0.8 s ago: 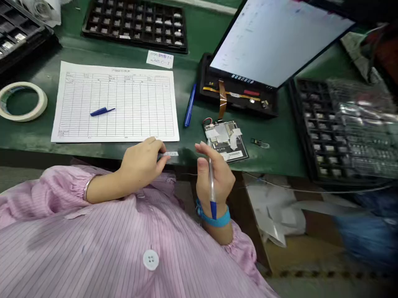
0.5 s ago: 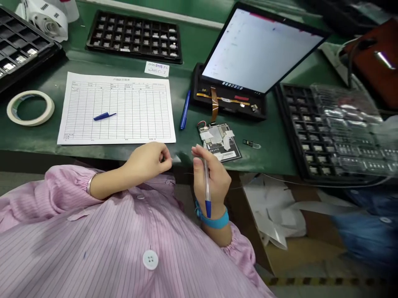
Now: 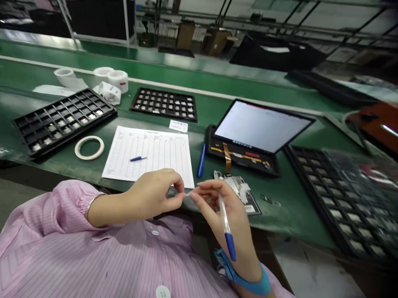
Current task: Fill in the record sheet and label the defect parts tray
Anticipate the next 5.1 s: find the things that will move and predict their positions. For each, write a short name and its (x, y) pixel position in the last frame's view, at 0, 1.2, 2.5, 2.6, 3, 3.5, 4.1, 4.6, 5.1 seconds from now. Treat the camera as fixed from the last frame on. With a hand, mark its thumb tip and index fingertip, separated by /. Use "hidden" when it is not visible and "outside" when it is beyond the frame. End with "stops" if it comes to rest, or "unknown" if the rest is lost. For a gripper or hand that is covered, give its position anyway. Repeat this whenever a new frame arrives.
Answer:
clear ballpoint pen with blue end: (226, 227) (169, 154) stops
small white label sticker: (187, 195) (154, 133) (144, 135) (145, 139) (157, 151) (161, 154) (160, 156) (165, 152) (167, 150)
small metal connector module: hidden (180, 112) (148, 123) (148, 125) (154, 136) (162, 148) (162, 152) (164, 150) (169, 149)
left hand: (181, 195)/(180, 193) (151, 132)/(152, 136) (145, 119)/(149, 126) (147, 125)/(149, 132) (153, 137)/(156, 141) (156, 148)/(160, 159) (156, 151)/(162, 159) (158, 153)/(162, 161) (157, 143)/(155, 145)
right hand: (192, 191)/(200, 187) (177, 111)/(180, 112) (146, 114)/(150, 106) (149, 116)/(155, 109) (162, 150)/(166, 158) (165, 150)/(170, 157) (163, 153)/(170, 160) (161, 150)/(167, 156) (172, 146)/(174, 153)

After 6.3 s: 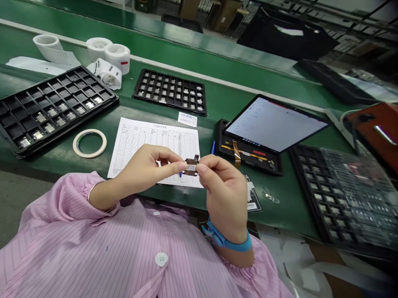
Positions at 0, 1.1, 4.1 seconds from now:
small metal connector module: (192, 166) (171, 84) hidden
left hand: (188, 164)/(185, 170) (178, 90)/(174, 90) unknown
right hand: (199, 163)/(199, 172) (200, 159)/(196, 157) (210, 172)/(208, 160)

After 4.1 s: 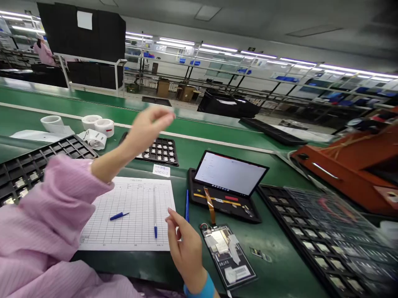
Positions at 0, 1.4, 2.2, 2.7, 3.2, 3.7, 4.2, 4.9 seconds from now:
small metal connector module: hidden (209, 203) (213, 287) outside (198, 290) (193, 272) (189, 274) (190, 239)
right hand: (172, 226)/(167, 214) (218, 219)/(214, 208) (214, 285)/outside (214, 295)/outside (196, 283)/(204, 286) (196, 268)/(196, 267) (191, 265)/(197, 274) (198, 241)/(198, 248)

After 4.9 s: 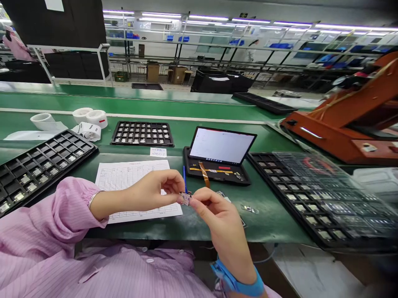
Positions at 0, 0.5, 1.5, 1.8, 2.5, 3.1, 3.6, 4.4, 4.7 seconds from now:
small metal connector module: (185, 198) (182, 193) (179, 184) (168, 141) (171, 140) hidden hidden hidden hidden
small white label sticker: (185, 199) (183, 194) (182, 192) (175, 190) (171, 193) (173, 191) (215, 174) (301, 191) (285, 195)
small metal connector module: hidden hidden hidden hidden hidden hidden (169, 131) (246, 213) (246, 229)
left hand: (187, 201)/(181, 194) (184, 197)/(189, 186) (180, 186)/(178, 185) (169, 146)/(169, 145) (173, 136)/(171, 137) (171, 134)/(168, 133) (172, 134)/(170, 133) (234, 214)/(238, 214) (233, 227)/(238, 226)
right hand: (192, 198)/(193, 205) (187, 194)/(188, 196) (185, 199)/(186, 203) (181, 193)/(182, 197) (178, 196)/(177, 199) (180, 194)/(178, 196) (222, 186)/(214, 181) (254, 219)/(303, 196) (248, 232)/(291, 202)

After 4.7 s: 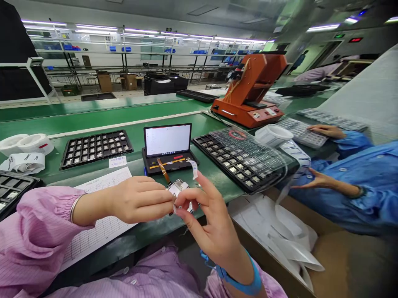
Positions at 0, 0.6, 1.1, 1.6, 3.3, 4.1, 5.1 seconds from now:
small white label sticker: (194, 169) (185, 176) (206, 172) (193, 171) (164, 174) (163, 163) (147, 173)
small metal connector module: (175, 208) (178, 224) (181, 203) (175, 196) hidden hidden hidden
small metal connector module: hidden hidden hidden hidden hidden (150, 187) (145, 205)
small white label sticker: hidden hidden hidden hidden (159, 189) (169, 184) (151, 202)
left hand: (164, 211)/(171, 208) (162, 225)/(178, 225) (169, 206)/(179, 208) (179, 189)/(173, 192) (128, 130)/(126, 131) (141, 194)/(141, 197) (137, 206)/(139, 212)
right hand: (182, 208)/(194, 173) (181, 226)/(190, 179) (184, 208)/(213, 181) (182, 194)/(201, 176) (153, 188)/(162, 176) (163, 187)/(165, 167) (149, 201)/(148, 175)

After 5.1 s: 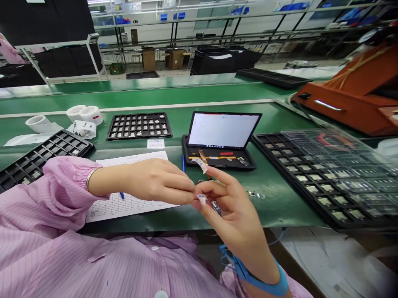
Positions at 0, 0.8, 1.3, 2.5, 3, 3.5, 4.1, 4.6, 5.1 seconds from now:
small white label sticker: (201, 165) (227, 165) (209, 168) hidden hidden hidden (238, 157) (221, 161) (203, 159)
small metal connector module: (194, 199) (193, 184) (180, 182) hidden hidden hidden hidden hidden hidden
small white label sticker: (202, 199) (194, 187) (179, 180) hidden hidden hidden (216, 192) (203, 203) (202, 205)
small metal connector module: hidden hidden hidden hidden hidden (175, 105) (201, 184) (196, 200) (197, 204)
left hand: (188, 199)/(183, 204) (190, 189)/(192, 186) (185, 165)/(186, 172) (168, 116)/(165, 116) (167, 114)/(164, 114) (178, 108)/(175, 107) (194, 186)/(184, 184) (196, 201)/(179, 196) (198, 211)/(181, 206)
right hand: (197, 197)/(202, 168) (200, 188)/(225, 170) (189, 185)/(199, 170) unknown

